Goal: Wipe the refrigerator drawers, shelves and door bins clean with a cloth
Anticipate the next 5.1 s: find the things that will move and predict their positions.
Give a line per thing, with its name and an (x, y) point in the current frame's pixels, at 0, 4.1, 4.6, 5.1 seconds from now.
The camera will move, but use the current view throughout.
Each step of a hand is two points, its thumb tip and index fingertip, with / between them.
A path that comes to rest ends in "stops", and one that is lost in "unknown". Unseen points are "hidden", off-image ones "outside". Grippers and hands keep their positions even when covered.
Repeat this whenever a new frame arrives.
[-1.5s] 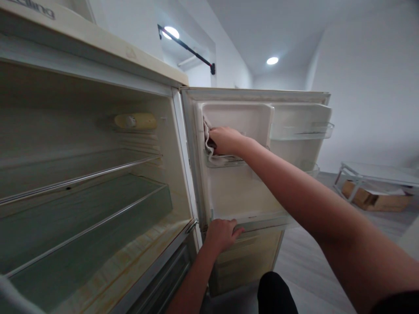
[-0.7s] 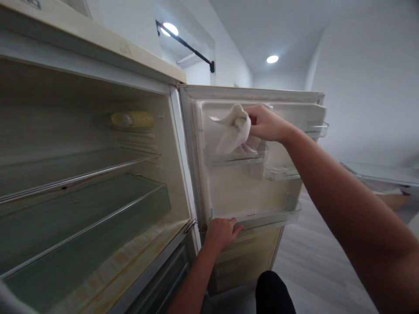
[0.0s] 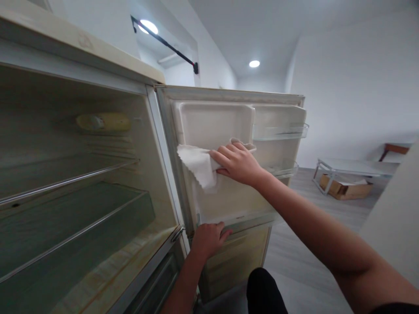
white cleaning cloth: (200, 166) hidden hidden (249, 136)
white refrigerator door with clear bins: (239, 162) (241, 162) (235, 169) (231, 167)

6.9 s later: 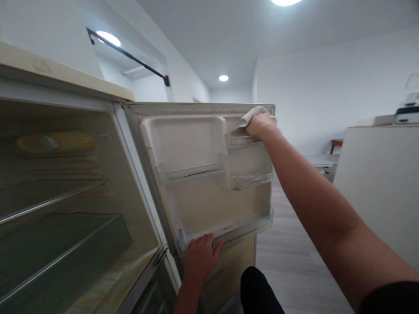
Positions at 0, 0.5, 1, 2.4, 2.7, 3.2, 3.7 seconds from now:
white cleaning cloth: hidden hidden (240, 129) (234, 157) (262, 144) (259, 136) (267, 142)

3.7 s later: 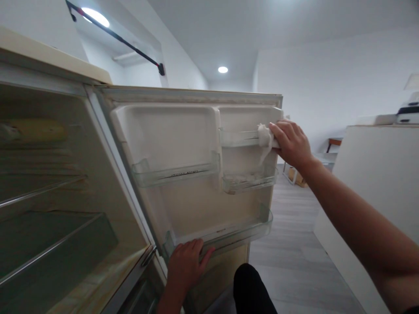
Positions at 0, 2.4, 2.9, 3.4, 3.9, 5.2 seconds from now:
white cleaning cloth: (266, 140) (229, 161) (243, 164) (239, 175) (235, 190) (262, 186)
right hand: (269, 142)/(264, 124) (220, 166)/(215, 168) (243, 169)/(243, 164) unknown

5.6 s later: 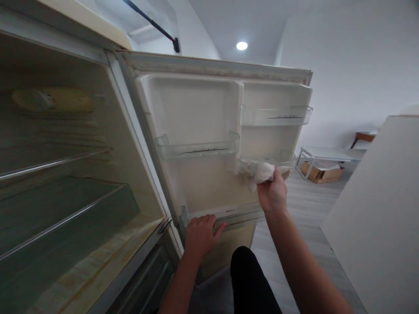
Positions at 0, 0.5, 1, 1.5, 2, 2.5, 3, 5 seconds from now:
white cleaning cloth: (261, 173) (194, 181) (203, 178) (189, 184) (246, 189) (195, 194) (205, 200) (242, 202)
white refrigerator door with clear bins: (226, 148) (227, 147) (232, 150) (235, 153) (229, 150) (226, 146) (227, 146) (232, 147)
left hand: (224, 223)/(214, 225) (215, 221)/(212, 210) (223, 226)/(213, 227) (221, 232)/(211, 232) (218, 234)/(208, 235) (222, 226)/(212, 227) (222, 226)/(212, 228) (199, 242)/(189, 229)
right hand: (273, 164)/(270, 165) (184, 205)/(184, 189) (201, 181)/(197, 160) (199, 203)/(180, 187) (263, 196)/(246, 187) (211, 205)/(190, 197) (216, 204)/(204, 207) (247, 209)/(244, 208)

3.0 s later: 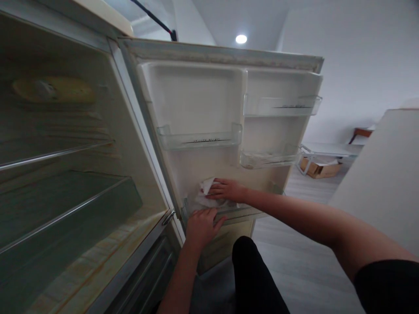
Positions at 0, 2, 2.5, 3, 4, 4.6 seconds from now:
white cleaning cloth: (208, 193) (243, 194) (214, 228) (191, 222) (219, 221) (251, 194)
left hand: (224, 217)/(215, 218) (203, 232)/(192, 219) (229, 273)/(225, 246) (219, 268)/(216, 238) (211, 221)/(198, 201) (213, 213)/(211, 207)
right hand: (218, 197)/(207, 199) (249, 200)/(245, 200) unknown

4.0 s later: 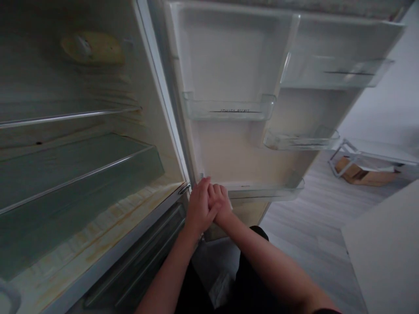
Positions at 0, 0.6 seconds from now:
white cleaning cloth: (229, 203) (268, 184)
white refrigerator door with clear bins: (265, 112) (257, 108)
left hand: (220, 201)/(211, 180) (224, 194)/(224, 188)
right hand: (206, 197)/(204, 191) (273, 182)/(270, 173)

